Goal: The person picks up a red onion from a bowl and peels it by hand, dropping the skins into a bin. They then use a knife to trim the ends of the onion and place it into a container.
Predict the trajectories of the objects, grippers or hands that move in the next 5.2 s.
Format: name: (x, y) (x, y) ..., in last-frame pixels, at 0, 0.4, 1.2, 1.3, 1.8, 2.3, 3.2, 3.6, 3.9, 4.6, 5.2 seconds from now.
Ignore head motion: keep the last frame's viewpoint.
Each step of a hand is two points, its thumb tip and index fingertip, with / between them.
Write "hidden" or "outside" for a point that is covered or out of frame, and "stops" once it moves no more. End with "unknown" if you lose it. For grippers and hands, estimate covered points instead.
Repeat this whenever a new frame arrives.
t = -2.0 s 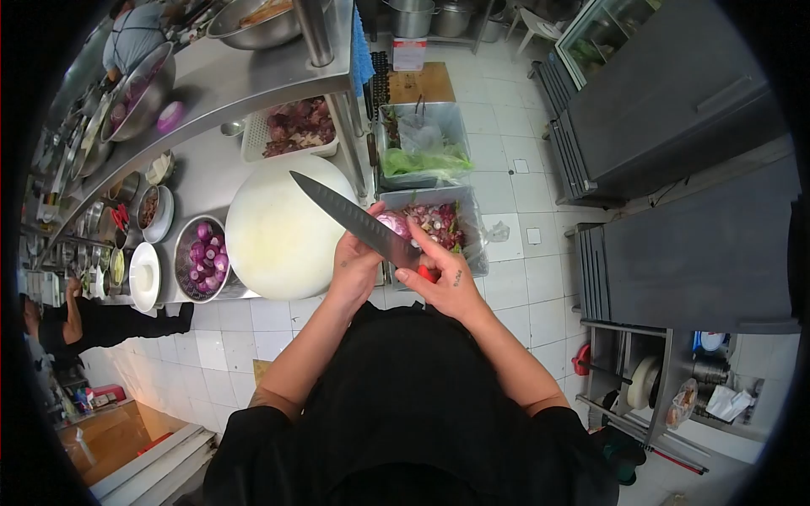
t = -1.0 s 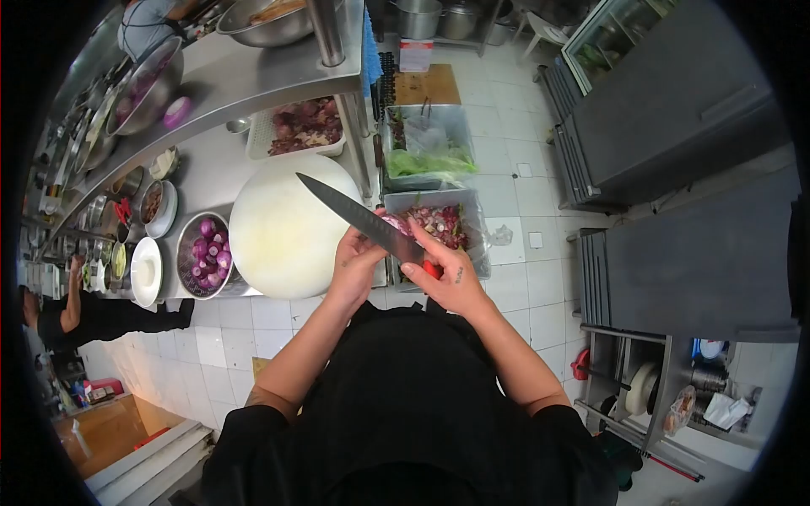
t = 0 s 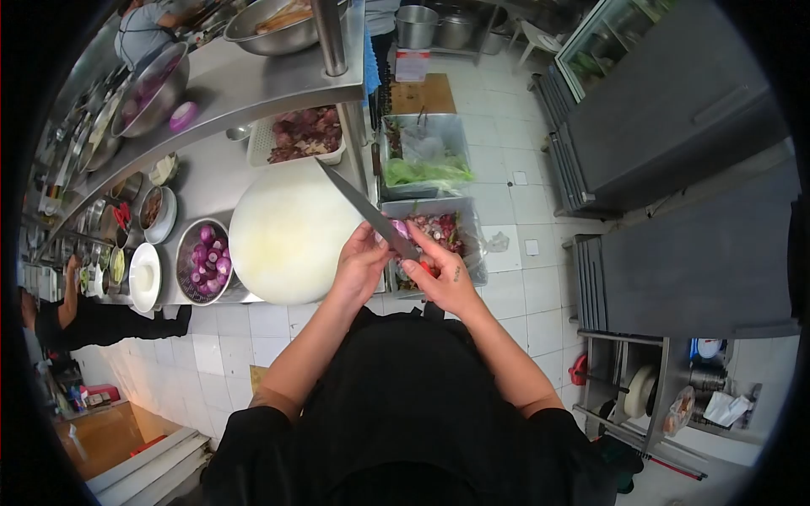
red-handled chef's knife: (386, 229) (438, 213) (385, 235) (388, 230) (442, 213) (392, 230) (447, 214) (381, 232) (420, 218) (390, 229) (442, 211)
left hand: (384, 240)/(383, 215) (386, 240)/(390, 219) (386, 242)/(395, 230) (385, 242)/(395, 228) (371, 236)/(395, 220) (392, 231)/(404, 218) (382, 230)/(394, 212) (393, 243)/(388, 206) (387, 242)/(389, 212) (392, 241)/(393, 216) (386, 239)/(395, 220)
right hand: (405, 267)/(412, 226) (444, 231)/(436, 215) (407, 272)/(413, 228) (408, 267)/(414, 228) (445, 230)/(436, 216) (414, 264)/(427, 219) (442, 234)/(447, 210) (411, 268)/(414, 224) (429, 244)/(425, 219) (411, 268)/(417, 223) (447, 235)/(448, 212)

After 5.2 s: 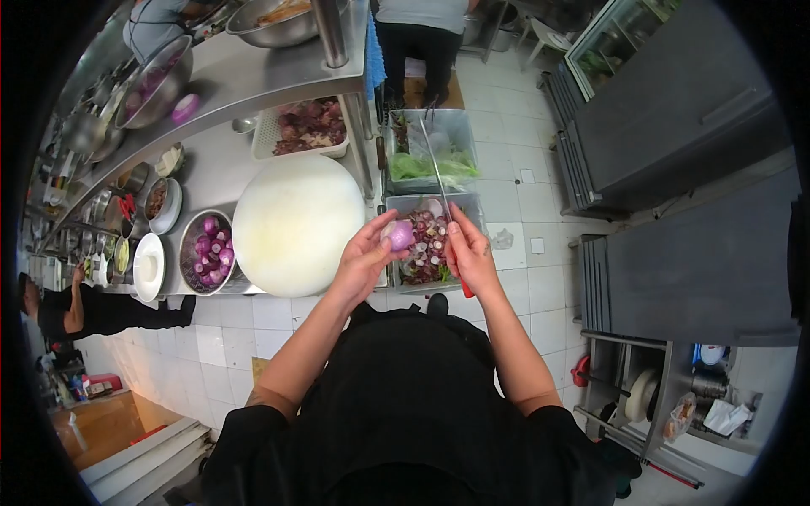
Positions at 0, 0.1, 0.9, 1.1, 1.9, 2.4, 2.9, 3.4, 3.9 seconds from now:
red-handled chef's knife: (444, 205) (442, 213) (453, 251) (455, 260) (450, 280) (483, 244) (444, 228) (386, 243) (434, 254)
red onion: (399, 235) (372, 229) (224, 232) stops
red onion: hidden hidden hidden hidden hidden (401, 199) (419, 227) (394, 240) (412, 267)
left hand: (386, 232)/(396, 214) (347, 222)/(370, 210) (266, 213)/(265, 202) (267, 166)/(272, 156) (261, 117)/(274, 110) (397, 194)/(399, 197) (416, 226)/(416, 213) (396, 248)/(399, 234) (410, 265)/(410, 252)
right hand: (448, 229)/(450, 206) (448, 237)/(457, 211) (458, 273)/(471, 251) (447, 287)/(464, 269) (438, 307)/(458, 286) (485, 270)/(491, 245) (463, 265)/(471, 250) (422, 272)/(429, 262) (452, 282)/(460, 276)

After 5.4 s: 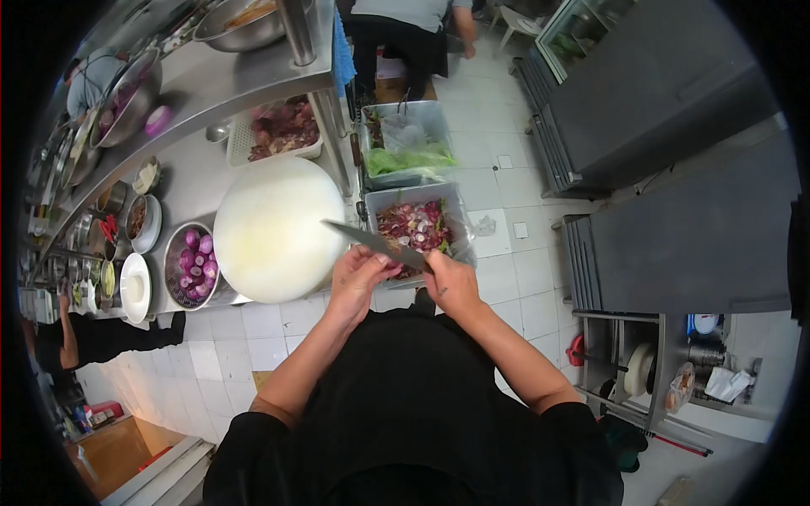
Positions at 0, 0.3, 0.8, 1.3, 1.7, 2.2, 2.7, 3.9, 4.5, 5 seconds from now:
red-handled chef's knife: (395, 250) (440, 232) (417, 217) (393, 241) (396, 242) (448, 252) (432, 218) (401, 212) (384, 217) (351, 216)
red onion: (386, 262) (378, 242) (394, 230) (373, 250) (378, 252) (403, 253) (405, 230) (375, 231) (362, 217) (350, 234)
left hand: (381, 254)/(383, 247) (364, 232)/(384, 235) (374, 227)/(399, 223) (369, 268)/(370, 237) (373, 269)/(375, 238) (403, 271)/(425, 223) (398, 235)/(406, 213) (380, 248)/(368, 207) (363, 228)/(354, 199) (361, 246)/(338, 218)
right hand: (426, 271)/(431, 262) (452, 265)/(459, 261) (419, 256)/(428, 255) (413, 276)/(425, 270) (417, 276)/(428, 267) (478, 286)/(485, 270) (448, 262)/(457, 227) (409, 242)/(408, 213) (397, 248)/(406, 209) (375, 268)/(377, 224)

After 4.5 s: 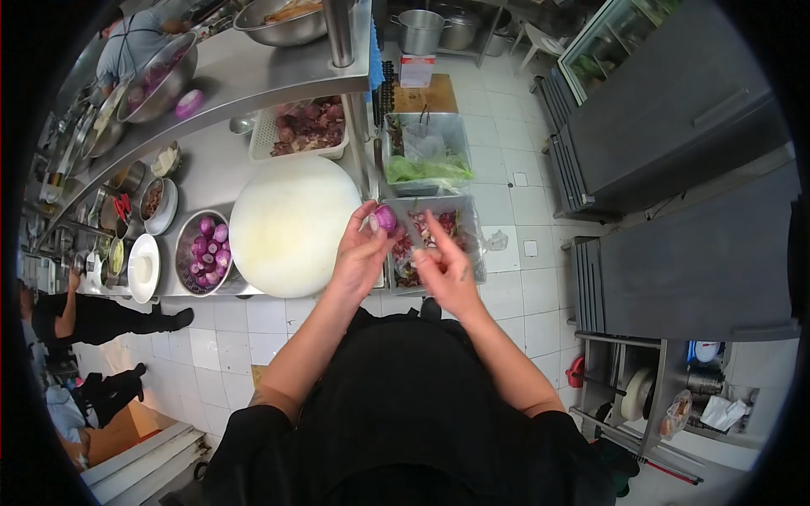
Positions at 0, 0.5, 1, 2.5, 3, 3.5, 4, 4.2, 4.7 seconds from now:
red-handled chef's knife: (405, 221) (374, 217) (394, 239) (453, 217) (412, 225) (428, 217) (369, 235) (365, 235) (424, 221)
red onion: (383, 220) (371, 235) (372, 235) (402, 226) (419, 233) (375, 233) (379, 234) (381, 234) (377, 243)
left hand: (383, 231)/(377, 202) (380, 248)/(360, 218) (378, 249)/(357, 219) (404, 236)/(395, 211) (425, 249)/(400, 216) (360, 238)/(375, 218) (378, 242)/(383, 217) stops
right hand: (416, 253)/(426, 216) (393, 270)/(398, 228) (399, 264)/(398, 226) (454, 244)/(452, 215) (436, 270)/(438, 229) (428, 239)/(431, 221) (400, 272)/(404, 221) (400, 273)/(399, 224) (425, 240)/(425, 216)

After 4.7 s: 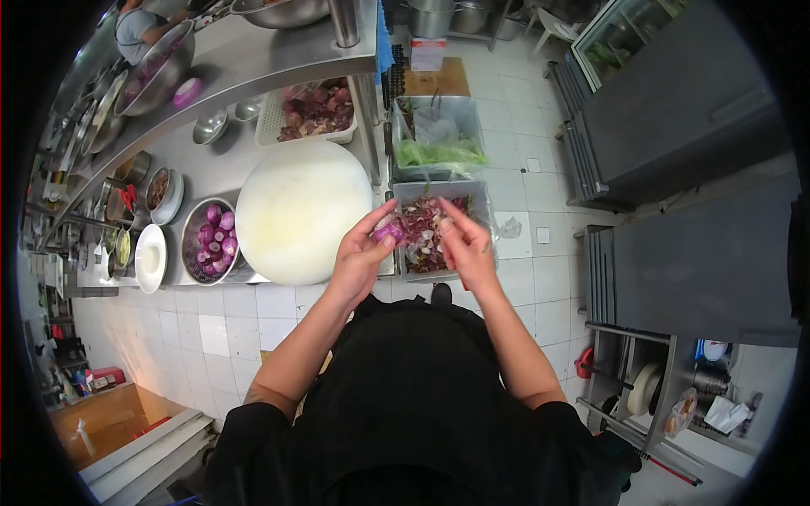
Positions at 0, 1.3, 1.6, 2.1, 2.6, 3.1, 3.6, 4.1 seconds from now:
red-handled chef's knife: (437, 209) (424, 203) (432, 197) (473, 192) (442, 205) (389, 212) (444, 195) (421, 209)
red onion: (387, 231) (390, 229) (382, 221) (410, 216) (406, 218) (384, 221) (393, 214) (401, 216)
left hand: (394, 234)/(394, 203) (380, 232)/(387, 203) (363, 225)/(386, 197) (397, 216)/(412, 197) (400, 215)/(404, 200) (396, 226)/(387, 198) (382, 215)/(390, 196) (388, 219)/(392, 196)
right hand: (438, 228)/(438, 203) (431, 228)/(426, 209) (440, 217)/(431, 202) (476, 214)/(469, 197) (445, 233)/(454, 200) (412, 251)/(418, 210) (447, 218)/(448, 193) (431, 241)/(430, 204)

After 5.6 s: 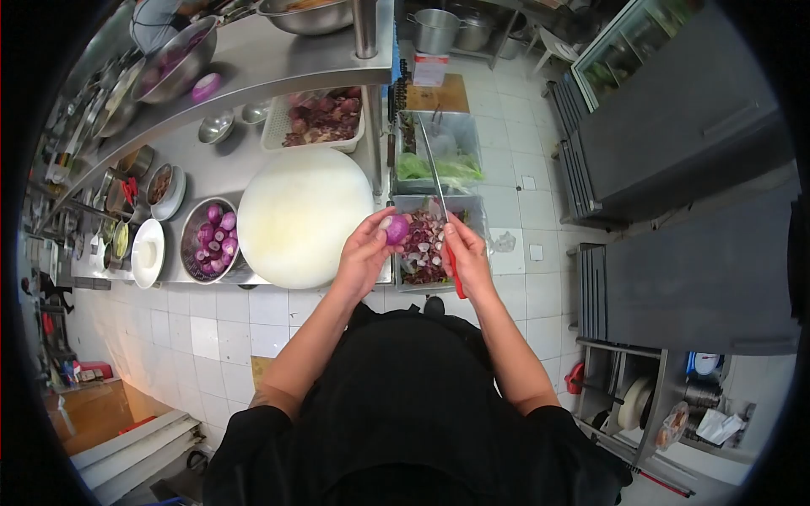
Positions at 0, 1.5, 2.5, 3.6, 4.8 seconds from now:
red-handled chef's knife: (443, 209) (454, 235) (453, 290) (414, 236) (413, 236)
red onion: (395, 229) (213, 208) hidden hidden hidden
left hand: (385, 228)/(394, 209) (221, 198)/(214, 193) (306, 110)/(304, 109) (414, 242)/(411, 231) (390, 242)/(398, 230)
right hand: (446, 224)/(442, 209) (457, 262)/(472, 245) (447, 318)/(474, 305) (440, 264)/(447, 250) (439, 265)/(447, 252)

